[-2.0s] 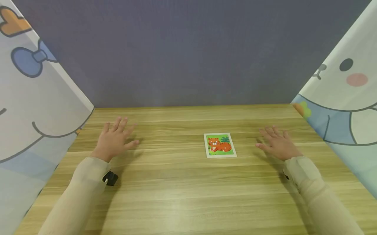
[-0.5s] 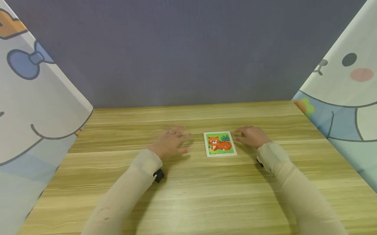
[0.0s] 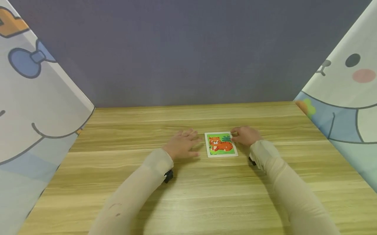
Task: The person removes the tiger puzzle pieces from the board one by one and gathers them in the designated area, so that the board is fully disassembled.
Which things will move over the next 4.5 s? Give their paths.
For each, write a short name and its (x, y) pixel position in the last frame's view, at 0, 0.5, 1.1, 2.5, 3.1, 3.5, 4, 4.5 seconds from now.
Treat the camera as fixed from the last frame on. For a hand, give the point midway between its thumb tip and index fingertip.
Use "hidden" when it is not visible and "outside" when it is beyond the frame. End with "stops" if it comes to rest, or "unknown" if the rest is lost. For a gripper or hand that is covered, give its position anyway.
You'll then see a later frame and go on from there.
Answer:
white square tiger puzzle board: (221, 144) (221, 144) (219, 146) (213, 150) stops
green leaf puzzle piece: (226, 138) (226, 138) (226, 138) (218, 143) (216, 142) (217, 140) (223, 137) (229, 137)
left hand: (202, 149) (211, 152) (214, 156) unknown
right hand: (232, 137) (229, 138) (226, 141) (221, 143) (218, 142) (219, 138) (226, 136) (233, 135)

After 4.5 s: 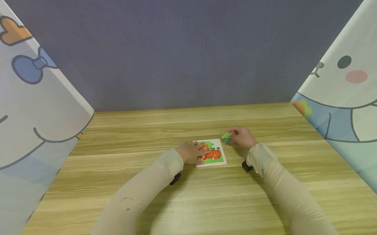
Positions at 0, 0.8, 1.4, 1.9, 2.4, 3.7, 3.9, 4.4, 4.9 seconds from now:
green leaf puzzle piece: (227, 138) (236, 133) (244, 134) (251, 135) (253, 136) (254, 140) stops
right hand: (230, 136) (241, 130) (250, 131) (255, 134) (259, 134) (259, 136) (255, 136) (240, 137) (231, 140)

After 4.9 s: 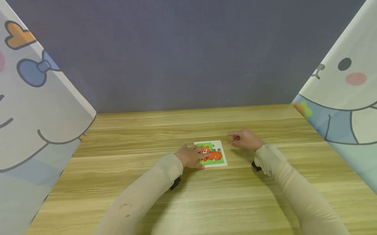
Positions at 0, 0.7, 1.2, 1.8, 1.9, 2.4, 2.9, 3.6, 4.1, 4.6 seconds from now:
orange tiger back puzzle piece: (217, 153) (217, 153) (217, 153) (217, 153) (217, 153) (217, 154) (216, 154) (217, 154) (221, 152) (231, 152)
right hand: (231, 141) (223, 149) (220, 155) (221, 155) (221, 156) (220, 157) (220, 157) (219, 153) (223, 152) (232, 151)

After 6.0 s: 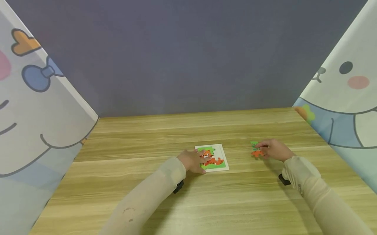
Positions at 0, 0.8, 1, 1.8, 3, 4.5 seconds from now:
right hand: (262, 151) (268, 154) (267, 154) (268, 155) (267, 154) (231, 160)

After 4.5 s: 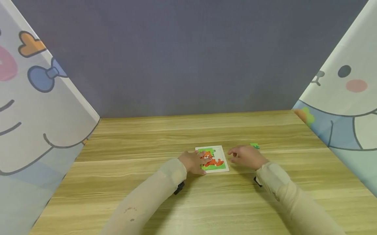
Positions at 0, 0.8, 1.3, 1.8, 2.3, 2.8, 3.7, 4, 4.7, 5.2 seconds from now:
orange and green corner puzzle piece: (221, 165) (221, 165) (221, 165) (220, 165) (221, 165) (221, 164) (223, 163) (228, 154) (241, 148) (249, 149)
right hand: (231, 161) (224, 169) (223, 168) (223, 169) (223, 169) (223, 165) (224, 160) (228, 152) (241, 146) (250, 147)

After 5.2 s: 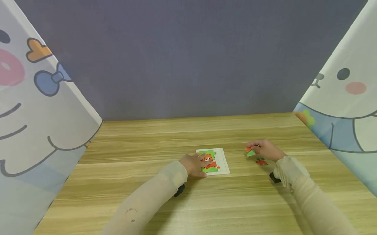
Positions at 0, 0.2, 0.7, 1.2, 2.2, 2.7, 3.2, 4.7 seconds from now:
orange and green corner puzzle piece: (250, 151) (252, 152) (260, 148) (263, 147) (266, 146) hidden hidden (266, 148)
right hand: (251, 149) (254, 151) (261, 146) (266, 144) (274, 146) unknown

